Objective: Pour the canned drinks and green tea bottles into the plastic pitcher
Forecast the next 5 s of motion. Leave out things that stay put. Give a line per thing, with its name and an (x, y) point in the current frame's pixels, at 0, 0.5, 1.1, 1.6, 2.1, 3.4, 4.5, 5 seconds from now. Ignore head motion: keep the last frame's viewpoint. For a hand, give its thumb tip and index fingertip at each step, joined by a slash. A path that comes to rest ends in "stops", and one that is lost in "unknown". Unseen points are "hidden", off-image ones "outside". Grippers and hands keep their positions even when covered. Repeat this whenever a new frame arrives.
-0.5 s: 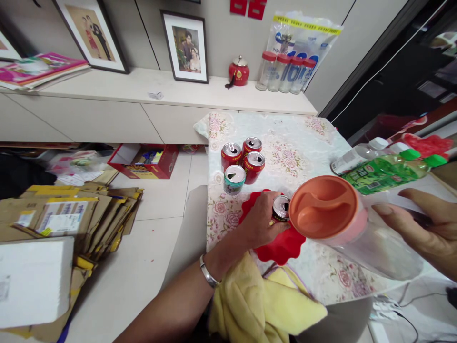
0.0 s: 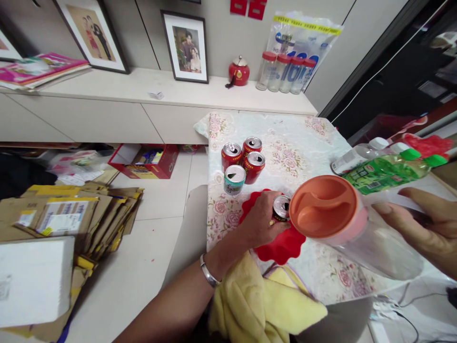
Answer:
right hand: (381, 219)/(374, 190) (380, 217)/(375, 188) (379, 218)/(373, 192) (378, 216)/(372, 196) (383, 215)/(385, 203) (381, 212)/(385, 203) (383, 214)/(384, 203) (387, 218)/(402, 236)

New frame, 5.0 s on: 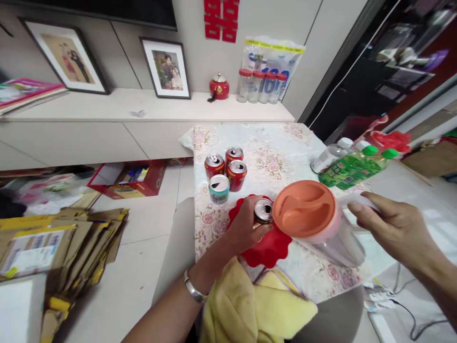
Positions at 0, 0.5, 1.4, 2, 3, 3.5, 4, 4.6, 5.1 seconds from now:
clear plastic pitcher with orange lid: (319, 223) (327, 220) (336, 215) (339, 214) (334, 236) (321, 232) (321, 230) stops
left hand: (272, 227)/(265, 200) (271, 224)/(262, 198) (268, 231)/(260, 197) (267, 235)/(258, 201) (271, 235)/(262, 204) stops

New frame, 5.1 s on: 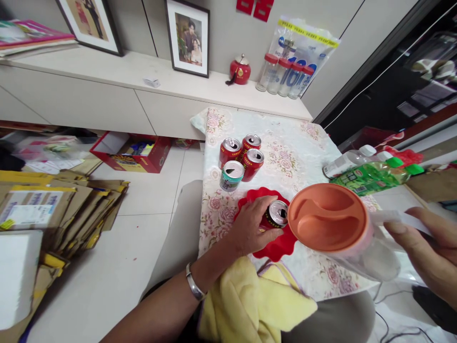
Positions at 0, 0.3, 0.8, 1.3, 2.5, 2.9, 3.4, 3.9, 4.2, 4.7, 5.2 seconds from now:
right hand: (390, 232)/(395, 236) (387, 232)/(393, 233) (387, 231)/(395, 230) (387, 230)/(394, 231) (387, 231)/(395, 228) (386, 228)/(395, 227) (388, 229)/(394, 221) (387, 229)/(392, 220) stops

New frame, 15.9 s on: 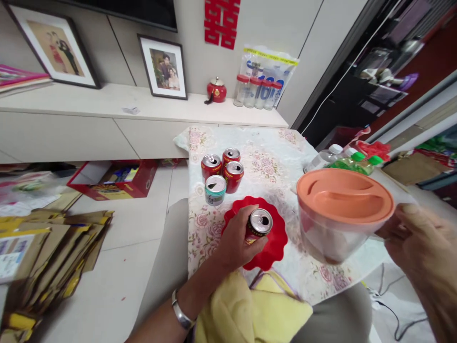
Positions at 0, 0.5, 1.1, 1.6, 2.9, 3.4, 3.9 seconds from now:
clear plastic pitcher with orange lid: (327, 214) (339, 205) (340, 210) stops
dark red drink can: (258, 227) (257, 227) (254, 226) (257, 221) (257, 217) (258, 216) (253, 212)
left hand: (264, 238)/(259, 208) (262, 237)/(257, 208) (265, 239)/(251, 207) (277, 239)/(254, 202) (264, 230)/(256, 202) (270, 227)/(257, 202) (269, 225)/(251, 194)

